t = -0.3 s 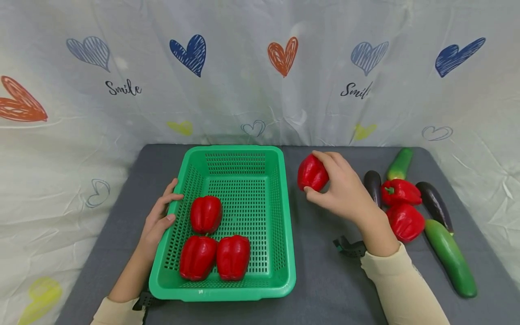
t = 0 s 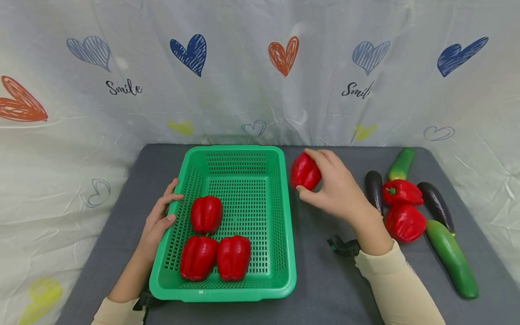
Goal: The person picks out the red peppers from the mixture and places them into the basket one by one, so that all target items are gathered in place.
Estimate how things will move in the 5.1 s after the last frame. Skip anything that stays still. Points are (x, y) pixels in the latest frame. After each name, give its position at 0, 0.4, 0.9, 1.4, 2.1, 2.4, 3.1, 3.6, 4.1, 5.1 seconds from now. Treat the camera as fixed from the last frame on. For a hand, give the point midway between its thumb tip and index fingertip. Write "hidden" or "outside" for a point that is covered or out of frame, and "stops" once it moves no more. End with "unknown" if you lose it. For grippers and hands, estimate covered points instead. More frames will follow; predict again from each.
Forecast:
red bell pepper: (306, 172) (297, 171) (290, 169) (279, 170) (264, 173) (258, 175) (242, 181) (234, 186) (233, 194) (234, 208)
right hand: (300, 171) (291, 171) (283, 170) (272, 169) (255, 174) (249, 174) (233, 180) (225, 185) (224, 192) (226, 207)

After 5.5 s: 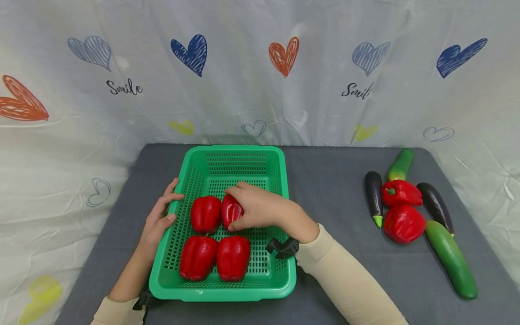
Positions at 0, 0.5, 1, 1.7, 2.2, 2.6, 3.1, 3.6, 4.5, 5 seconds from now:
right hand: (224, 212) (224, 210) (224, 209) (224, 208) (224, 206) (223, 206) (224, 202) (223, 196) (229, 193) (231, 195)

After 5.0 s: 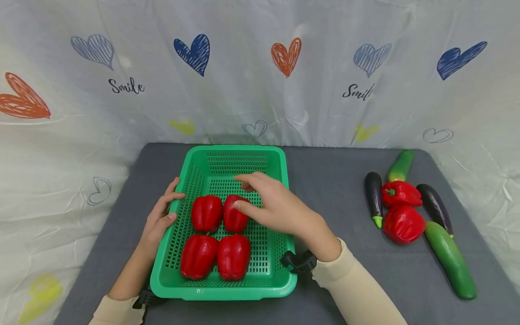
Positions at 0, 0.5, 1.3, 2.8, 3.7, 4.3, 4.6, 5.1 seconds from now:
right hand: (233, 194) (241, 195) (259, 197) (300, 203) (328, 202) (345, 203) (358, 204) (377, 203)

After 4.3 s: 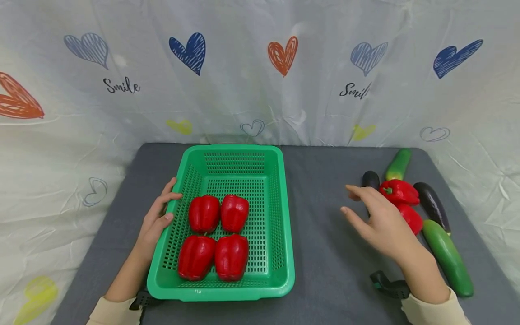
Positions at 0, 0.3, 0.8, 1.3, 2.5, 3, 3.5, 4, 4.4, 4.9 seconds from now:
right hand: (343, 202) (356, 203) (375, 201) (392, 208) (391, 215) (391, 215) (389, 216) (392, 214) (393, 213) (389, 210)

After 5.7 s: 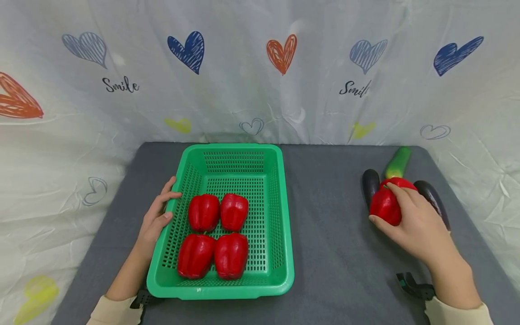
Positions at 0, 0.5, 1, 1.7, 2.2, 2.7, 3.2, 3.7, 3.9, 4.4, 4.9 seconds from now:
red bell pepper: (388, 207) (378, 202) (369, 199) (351, 193) (336, 188) (326, 186) (316, 184) (306, 183) (303, 181) (294, 179) (284, 177)
right hand: (377, 203) (368, 197) (360, 194) (342, 189) (327, 186) (317, 184) (307, 182) (297, 181) (294, 180) (284, 178) (275, 175)

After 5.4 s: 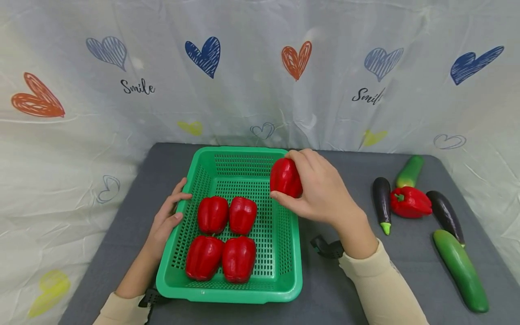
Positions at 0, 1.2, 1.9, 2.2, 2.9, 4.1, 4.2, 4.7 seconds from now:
red bell pepper: (287, 179) (265, 169) (252, 167) (247, 168) (238, 166) (222, 163) (221, 164) (219, 168)
right hand: (278, 176) (253, 168) (239, 167) (234, 166) (224, 165) (208, 163) (207, 163) (205, 168)

